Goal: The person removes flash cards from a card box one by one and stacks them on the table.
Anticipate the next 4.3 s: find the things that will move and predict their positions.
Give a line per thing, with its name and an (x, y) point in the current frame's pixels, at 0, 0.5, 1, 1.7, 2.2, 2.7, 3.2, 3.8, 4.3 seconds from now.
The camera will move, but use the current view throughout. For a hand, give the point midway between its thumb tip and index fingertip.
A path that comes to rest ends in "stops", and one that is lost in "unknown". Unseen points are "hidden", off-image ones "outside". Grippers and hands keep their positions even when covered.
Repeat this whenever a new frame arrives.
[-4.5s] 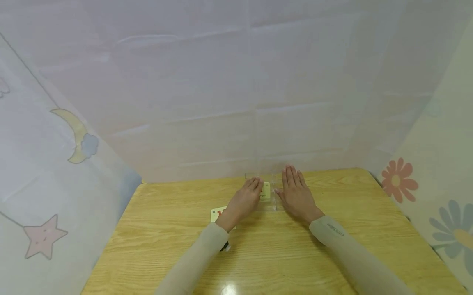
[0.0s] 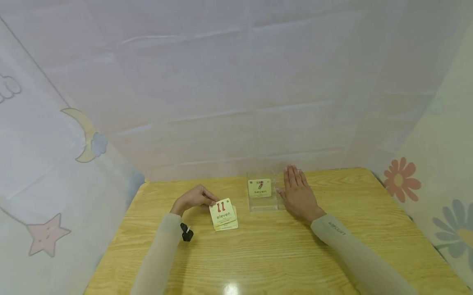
left hand: (222, 204) (222, 206) (223, 207) (224, 206) (224, 205) (226, 198) (237, 189) (247, 186) (256, 182)

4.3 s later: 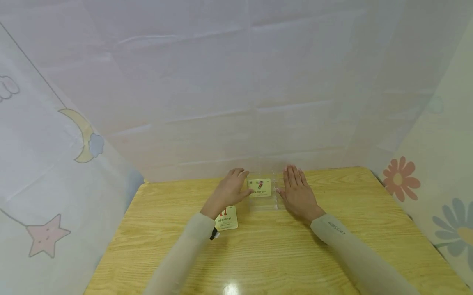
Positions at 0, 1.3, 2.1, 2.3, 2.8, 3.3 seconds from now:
left hand: (256, 182) (266, 186) (264, 186) (264, 185) (261, 187) (260, 187)

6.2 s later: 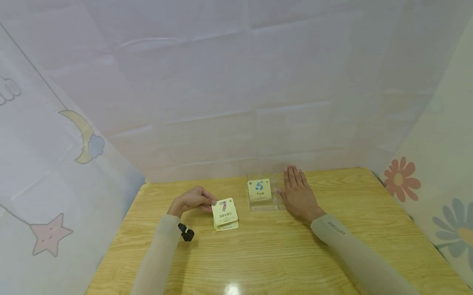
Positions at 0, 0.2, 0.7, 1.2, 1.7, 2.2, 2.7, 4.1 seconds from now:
left hand: (220, 204) (220, 206) (221, 208) (220, 208) (221, 208) (221, 204) (225, 194) (247, 183)

